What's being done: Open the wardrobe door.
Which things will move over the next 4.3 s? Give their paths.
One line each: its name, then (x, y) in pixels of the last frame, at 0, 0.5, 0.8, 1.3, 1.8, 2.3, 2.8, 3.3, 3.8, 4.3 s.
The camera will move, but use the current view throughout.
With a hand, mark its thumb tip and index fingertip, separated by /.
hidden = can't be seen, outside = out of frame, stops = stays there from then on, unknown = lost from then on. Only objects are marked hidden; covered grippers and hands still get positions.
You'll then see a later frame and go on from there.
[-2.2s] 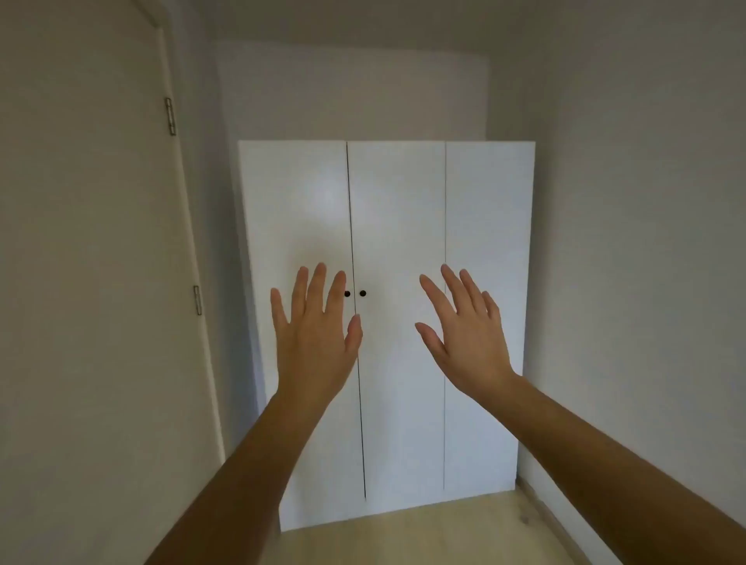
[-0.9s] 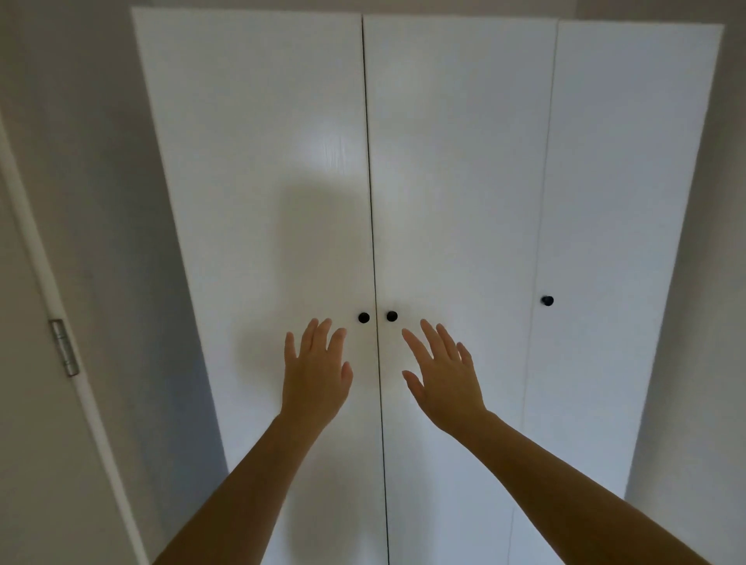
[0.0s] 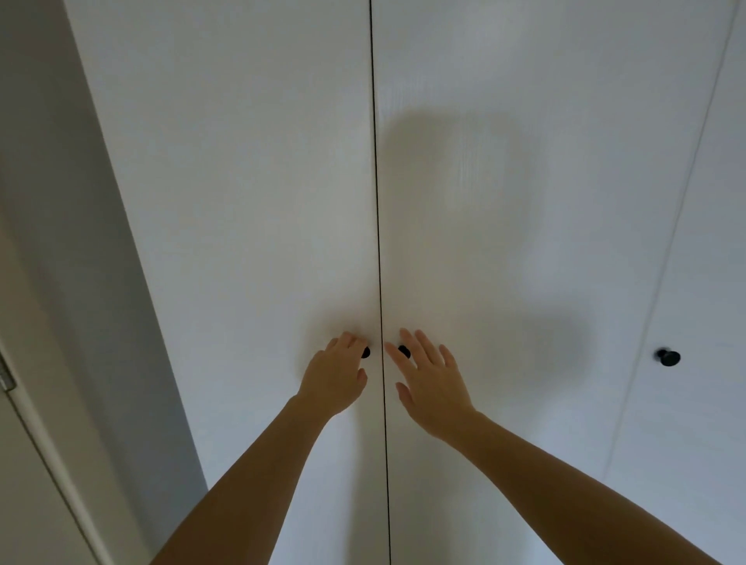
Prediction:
white wardrobe door with black knob: (270, 344) (276, 364) (259, 372) (221, 386) (58, 474) outside outside (111, 388) stops
white wardrobe door with black knob: (515, 350) (515, 350) (515, 350) (515, 350) (515, 350) (515, 350) (515, 350) (515, 350) (525, 359) (538, 371)
left hand: (364, 363)/(368, 341) (344, 377)/(361, 362) (328, 351)/(306, 327) (306, 334)/(227, 262) (27, 426)/outside outside outside (195, 441)/(188, 381) (389, 394)/(385, 353) (392, 407)/(380, 411)
right hand: (397, 378)/(389, 338) (379, 386)/(381, 354) (343, 436)/(352, 443) (278, 491)/(295, 491) outside/(59, 534) outside outside (316, 468)/(332, 420) (415, 368)/(402, 344) (398, 352)/(420, 326)

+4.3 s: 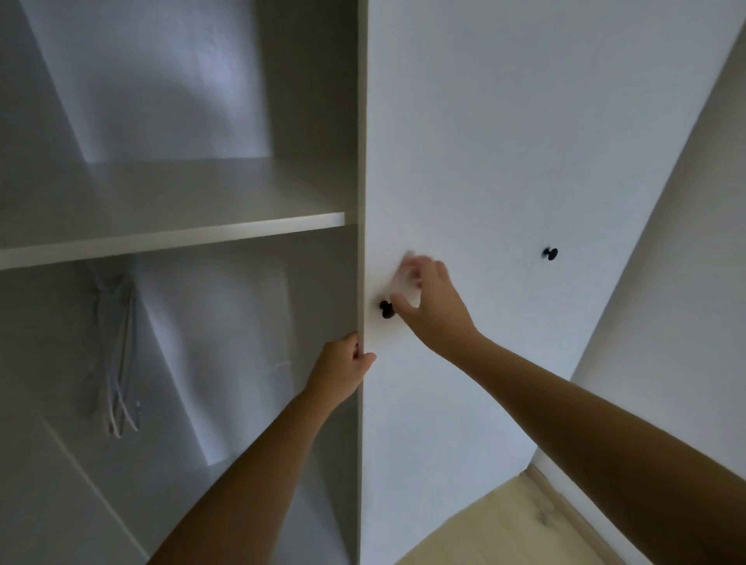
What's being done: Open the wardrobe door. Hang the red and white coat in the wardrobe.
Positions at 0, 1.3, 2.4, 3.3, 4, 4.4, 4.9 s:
white wardrobe door with black knob: (466, 285) (641, 304) outside hidden hidden hidden hidden
left hand: (372, 354)/(360, 362) outside/(682, 381) outside unknown
right hand: (389, 294)/(402, 263) outside outside unknown

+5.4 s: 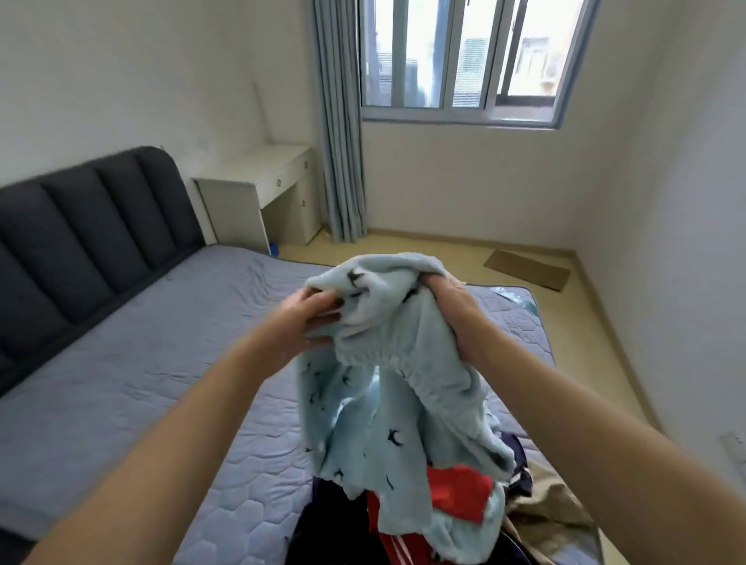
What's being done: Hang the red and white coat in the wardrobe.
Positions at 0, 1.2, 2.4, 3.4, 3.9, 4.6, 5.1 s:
light blue penguin-print fleece pants: (390, 373) (275, 315) (98, 347) (250, 466) stops
red long-sleeved top: (455, 492) (455, 492) (455, 492) (455, 492) (419, 409) (252, 344) (287, 378)
left hand: (340, 290)/(342, 288) (86, 117)/(98, 125) (54, 188)/(45, 153) (391, 475)/(392, 458) (403, 443)/(400, 444) (290, 361)/(275, 335) (374, 453)/(376, 448)
right hand: (418, 272)/(405, 270) (379, 244)/(377, 241) (104, 210)/(82, 178) (460, 501)/(453, 487) (442, 480)/(438, 448) (322, 374)/(322, 363) (433, 465)/(433, 450)

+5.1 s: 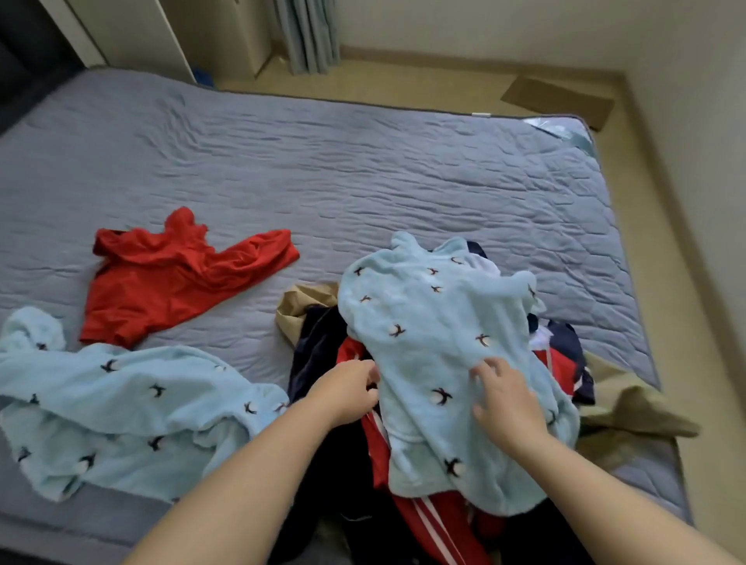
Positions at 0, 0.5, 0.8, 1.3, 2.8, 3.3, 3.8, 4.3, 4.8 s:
light blue penguin-print fleece top: (443, 350) (447, 347) (454, 357) (497, 366) (207, 340) (69, 167) (163, 224) (181, 240) (181, 240)
left hand: (375, 387)/(377, 374) (444, 370)/(410, 371) (447, 337)/(453, 330) (497, 329)/(497, 320) unknown
right hand: (478, 398)/(474, 371) (496, 373)/(487, 364) (494, 367)/(499, 340) (666, 333)/(627, 305) unknown

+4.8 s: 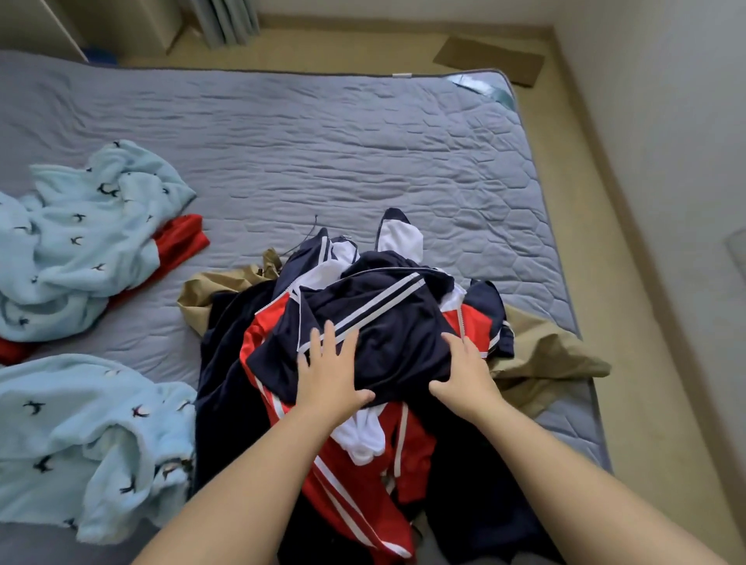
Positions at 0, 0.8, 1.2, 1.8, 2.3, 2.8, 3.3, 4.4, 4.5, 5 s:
navy track pants with white stripes: (367, 326) (237, 378) (178, 363) outside outside outside (1, 412) stops
red and white jacket: (367, 443) (367, 443) (367, 443) (367, 443) (367, 443) (367, 443) (360, 362) (371, 383) (367, 387) hidden
left hand: (370, 387)/(352, 329) (84, 488)/(92, 464) (21, 450)/(21, 452) outside (180, 467)/(196, 399) (58, 506)/(41, 515) (291, 371)/(291, 317) (294, 329)/(268, 356) (292, 368)/(244, 368) unknown
right hand: (433, 383)/(440, 336) (355, 375)/(336, 313) (230, 337)/(217, 336) outside (248, 444)/(245, 431) (256, 447)/(244, 439) (400, 381)/(395, 359) (445, 383)/(470, 385) (472, 381)/(498, 383) unknown

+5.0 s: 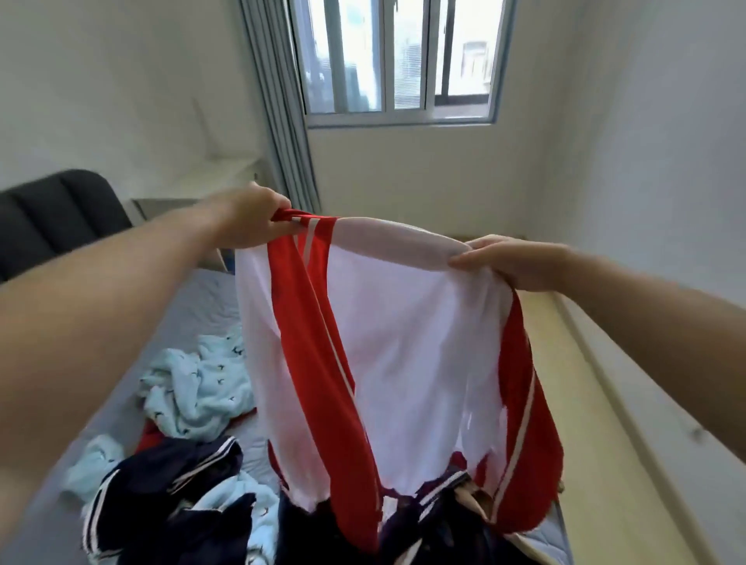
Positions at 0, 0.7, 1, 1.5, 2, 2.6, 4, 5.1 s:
red and white jacket: (396, 361) (328, 315) (284, 310) (337, 310) (336, 353) (313, 353) (349, 328) (334, 413)
left hand: (307, 225)/(279, 233) (186, 103)/(145, 94) (154, 83)/(138, 101) (189, 121)/(177, 132) (241, 185)/(226, 191) (324, 150)/(319, 160) (274, 154)/(267, 118) (234, 254)/(218, 271)
right hand: (447, 264)/(440, 280) (409, 172)/(442, 157) (433, 153)/(447, 168) (486, 151)/(490, 165) (470, 204)/(485, 215) (372, 242)/(334, 238) (447, 168)/(468, 166) (519, 289)/(518, 285)

